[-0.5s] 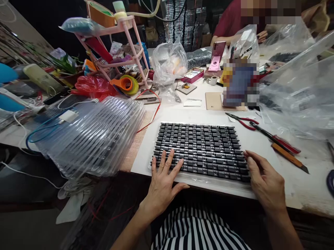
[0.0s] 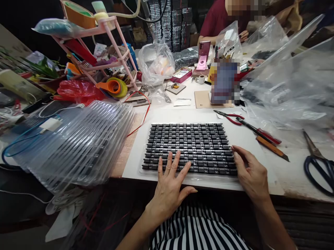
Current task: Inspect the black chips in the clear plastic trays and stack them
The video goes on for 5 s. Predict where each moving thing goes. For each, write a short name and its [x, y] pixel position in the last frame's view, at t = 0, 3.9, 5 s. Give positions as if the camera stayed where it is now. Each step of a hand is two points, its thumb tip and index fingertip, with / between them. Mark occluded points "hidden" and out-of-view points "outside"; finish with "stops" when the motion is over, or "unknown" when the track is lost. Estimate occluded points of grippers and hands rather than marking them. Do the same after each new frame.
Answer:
left hand: [192, 187]/[190, 162] [158, 176]/[142, 148] unknown
right hand: [235, 154]/[232, 147] [229, 163]/[229, 147] [241, 159]/[235, 147]

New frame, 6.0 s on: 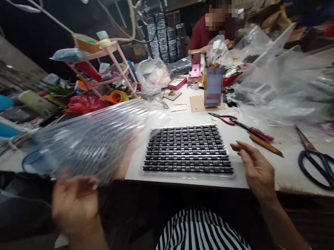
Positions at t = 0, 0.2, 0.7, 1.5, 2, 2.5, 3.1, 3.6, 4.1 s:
clear ribbed plastic tray lid: [97, 139] [178, 141] [186, 153] [186, 153] [186, 153] [186, 153] [186, 153] hidden hidden
clear tray of black chips: [86, 153] [86, 153] [86, 153] [86, 153] [77, 157] [75, 170] [80, 167] [186, 155] [185, 157]
clear ribbed plastic tray lid: hidden hidden hidden hidden hidden hidden [90, 161] [189, 151] [189, 154]
left hand: [85, 172]/[82, 163] [120, 163]/[124, 156] [141, 155]/[142, 147] [135, 154]/[135, 146] [92, 185]/[88, 171] unknown
right hand: [241, 150]/[237, 140] [239, 138]/[227, 130] [241, 148]/[240, 141] [214, 143]/[214, 143] [136, 140]/[130, 135] [136, 140]/[119, 137] [145, 131]/[141, 128] [222, 139]/[225, 144] [229, 145]/[228, 137]

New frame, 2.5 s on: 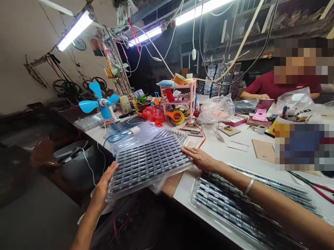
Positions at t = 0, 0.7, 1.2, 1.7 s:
clear tray of black chips: [149, 163] [163, 164] [274, 212] [275, 214]
clear ribbed plastic tray lid: hidden [161, 161] [264, 206] [265, 211]
right hand: [192, 159]/[180, 150] [209, 155]/[204, 151] outside/[331, 229] outside

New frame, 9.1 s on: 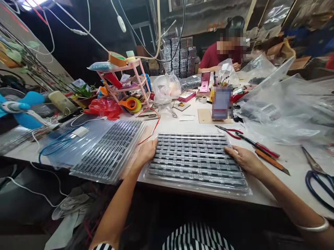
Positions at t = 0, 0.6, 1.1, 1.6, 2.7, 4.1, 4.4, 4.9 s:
clear tray of black chips: [196, 161] [192, 159] [193, 155] stops
clear ribbed plastic tray lid: [196, 160] [193, 158] [149, 153] [107, 149] [102, 152] stops
orange utility knife: [271, 161] [271, 161] [271, 161] [271, 161] [271, 161] hidden [199, 140] [177, 144]
left hand: [158, 138]/[157, 146] [151, 152]/[154, 147] unknown
right hand: [224, 147]/[224, 151] [232, 157]/[229, 149] [252, 147]/[245, 137] [237, 163]/[235, 152] [193, 191]/[194, 161] unknown

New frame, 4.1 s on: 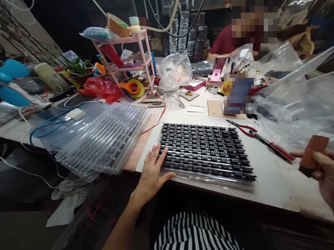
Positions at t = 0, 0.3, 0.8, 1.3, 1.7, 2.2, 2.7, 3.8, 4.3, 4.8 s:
orange utility knife: hidden [221, 136] [190, 138] [184, 138] [181, 137] [185, 133] [184, 139] [254, 112] [269, 116] [247, 121]
left hand: [174, 171]/[167, 147] [176, 172]/[172, 150] [181, 173]/[178, 155] [182, 174]/[178, 156] [181, 174]/[178, 155] [181, 173]/[178, 154] [180, 172]/[179, 156] [158, 154]/[151, 138] [172, 136]/[165, 124] unknown

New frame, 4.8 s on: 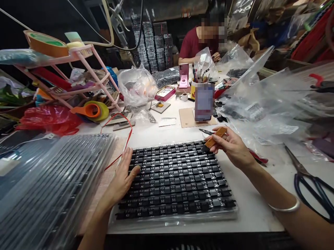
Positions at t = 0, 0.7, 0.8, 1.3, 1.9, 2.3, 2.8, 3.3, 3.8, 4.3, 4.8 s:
orange utility knife: [214, 138] [220, 135] [220, 135] [220, 136] [221, 139] [227, 135] [229, 135] [257, 153] [255, 186] [259, 187] [261, 187]
right hand: [214, 135]/[214, 131] [218, 131]/[220, 128] [218, 130]/[220, 128] [219, 131]/[220, 129] [219, 135]/[218, 130] [226, 132]/[226, 127] [228, 130]/[228, 126] [254, 148]/[252, 139] [258, 180]/[256, 171] [265, 184]/[262, 174] [264, 184]/[262, 174]

